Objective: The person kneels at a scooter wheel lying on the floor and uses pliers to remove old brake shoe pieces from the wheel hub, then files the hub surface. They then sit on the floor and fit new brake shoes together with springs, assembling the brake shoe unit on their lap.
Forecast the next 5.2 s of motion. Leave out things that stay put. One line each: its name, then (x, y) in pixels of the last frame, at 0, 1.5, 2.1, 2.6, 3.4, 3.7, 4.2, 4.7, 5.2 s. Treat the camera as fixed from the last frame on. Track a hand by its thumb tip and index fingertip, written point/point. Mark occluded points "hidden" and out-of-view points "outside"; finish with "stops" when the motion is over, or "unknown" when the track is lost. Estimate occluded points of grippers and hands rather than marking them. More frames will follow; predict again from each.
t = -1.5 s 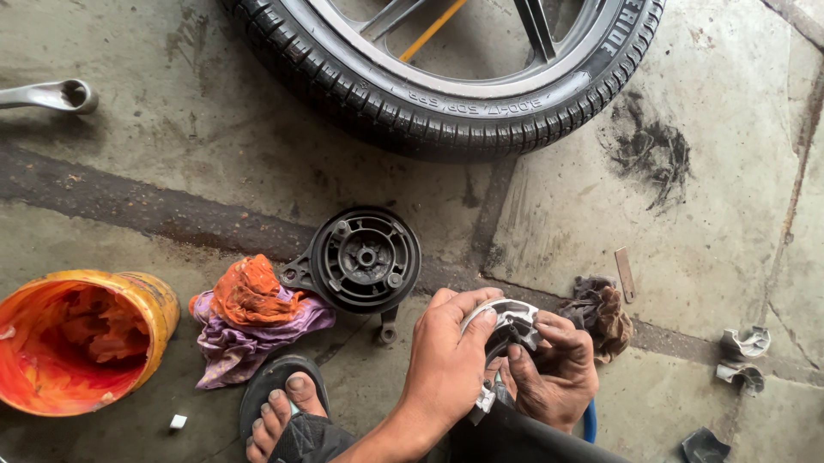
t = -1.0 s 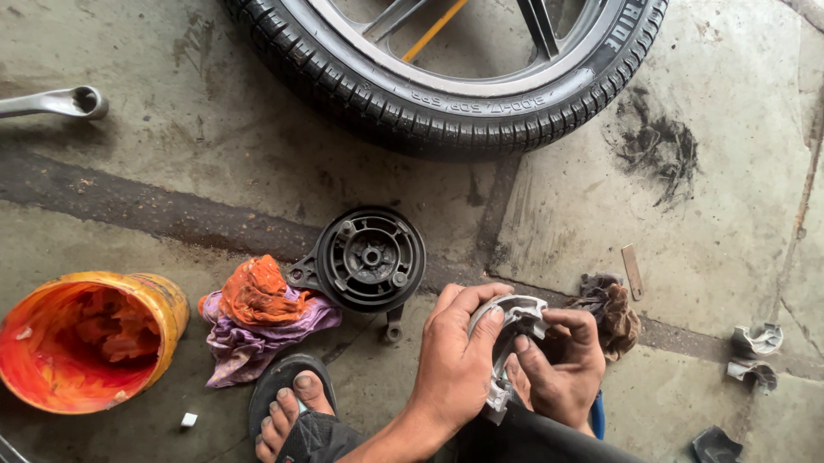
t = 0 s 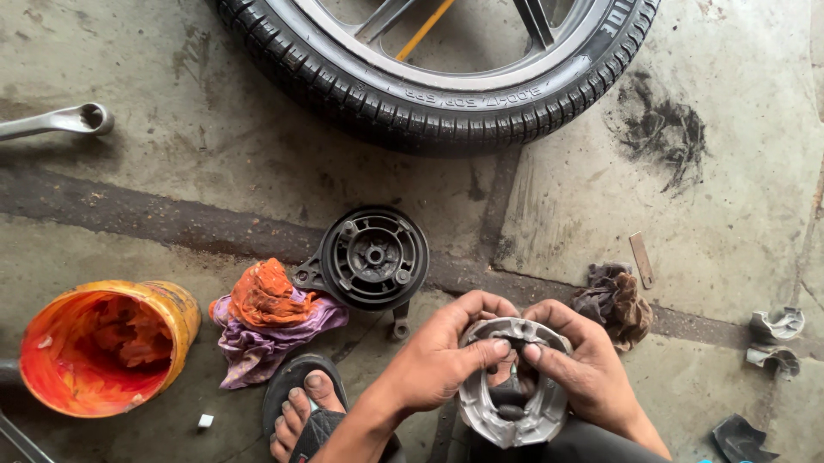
silver brake shoe assembly: (514, 382) (490, 368) (506, 357) (496, 347) (487, 346) (467, 338) (433, 310) (450, 316) (431, 305)
black round brake backing plate: (375, 257) (375, 257) (417, 259) (420, 263) (413, 270) (395, 276) (376, 264) (388, 262) (403, 260)
purple rag: (268, 342) (268, 342) (268, 342) (268, 342) (268, 342) (268, 342) (258, 324) (265, 266) (265, 266)
orange rag: (268, 295) (268, 295) (268, 295) (268, 295) (268, 295) (268, 295) (249, 283) (222, 247) (222, 247)
left hand: (508, 349)/(517, 319) (415, 331)/(338, 246) (406, 319)/(388, 231) (402, 326)/(396, 241) (386, 338)/(377, 317) (364, 338)/(347, 324) (342, 332)/(318, 277) (339, 322)/(346, 217) (347, 323)/(340, 223)
right hand: (528, 347)/(522, 328) (503, 331)/(493, 332) (526, 319)/(514, 322) (514, 313)/(502, 319) (502, 309)/(491, 315) (474, 301)/(465, 305) (435, 272)/(427, 279) (452, 277)/(445, 281) (432, 265)/(424, 270)

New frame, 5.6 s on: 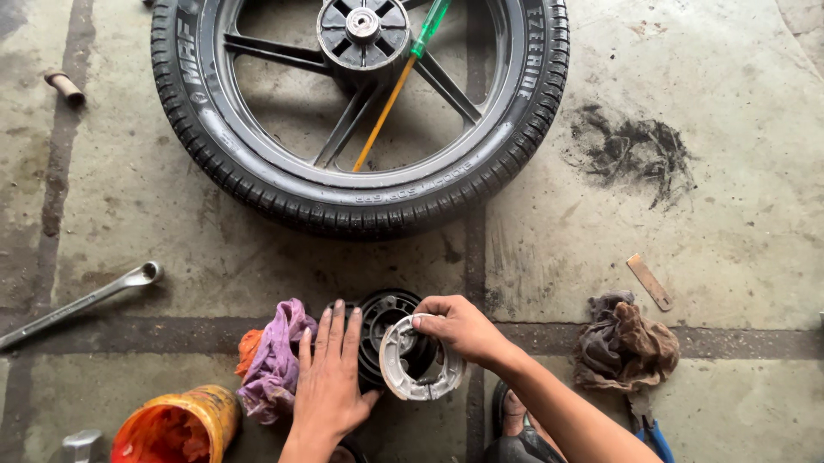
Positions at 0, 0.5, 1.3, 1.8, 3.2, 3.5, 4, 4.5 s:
silver brake shoe assembly: (421, 358) (392, 339) (415, 374) (420, 383) (401, 301) (404, 312) (410, 317) (407, 324)
left hand: (375, 391)/(354, 307) (351, 315)/(353, 301) (359, 330)/(399, 327) (372, 351)/(397, 340) (401, 285)/(386, 279) (403, 299)/(387, 292) (406, 302)/(370, 302) (396, 307)/(370, 307)
right hand: (410, 319)/(409, 328) (381, 297)/(381, 305) (445, 324)/(418, 330) (443, 332)/(431, 365) (391, 290)/(397, 291) (408, 305)/(418, 301) (419, 310)/(428, 310) (411, 308)/(417, 315)

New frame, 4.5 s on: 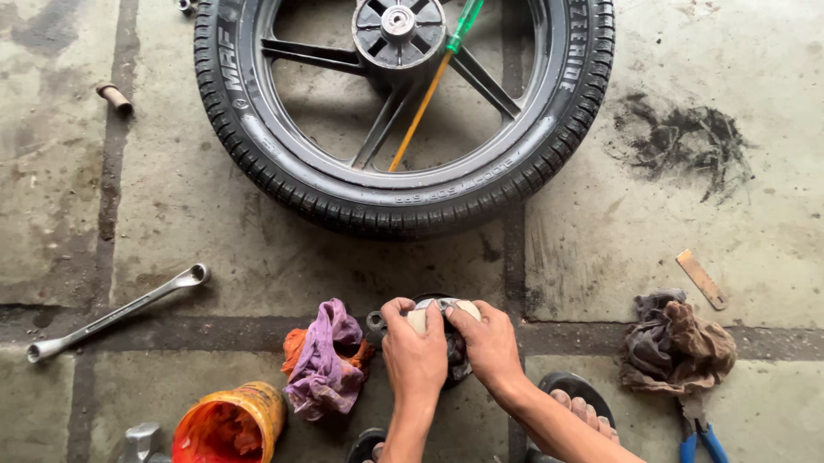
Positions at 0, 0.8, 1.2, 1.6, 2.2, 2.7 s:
silver brake shoe assembly: (444, 322) (445, 341) (445, 339) (448, 344) (442, 354) (443, 353)
left hand: (433, 305)/(407, 304) (426, 311)/(411, 309) (424, 306)/(412, 304) (426, 315)/(410, 308) (425, 326)/(405, 320) (425, 329)/(417, 319)
right hand: (449, 306)/(453, 312) (448, 308)/(459, 308) (446, 301)/(464, 279) (450, 302)/(461, 258) (444, 317)/(441, 288) (439, 315)/(450, 304)

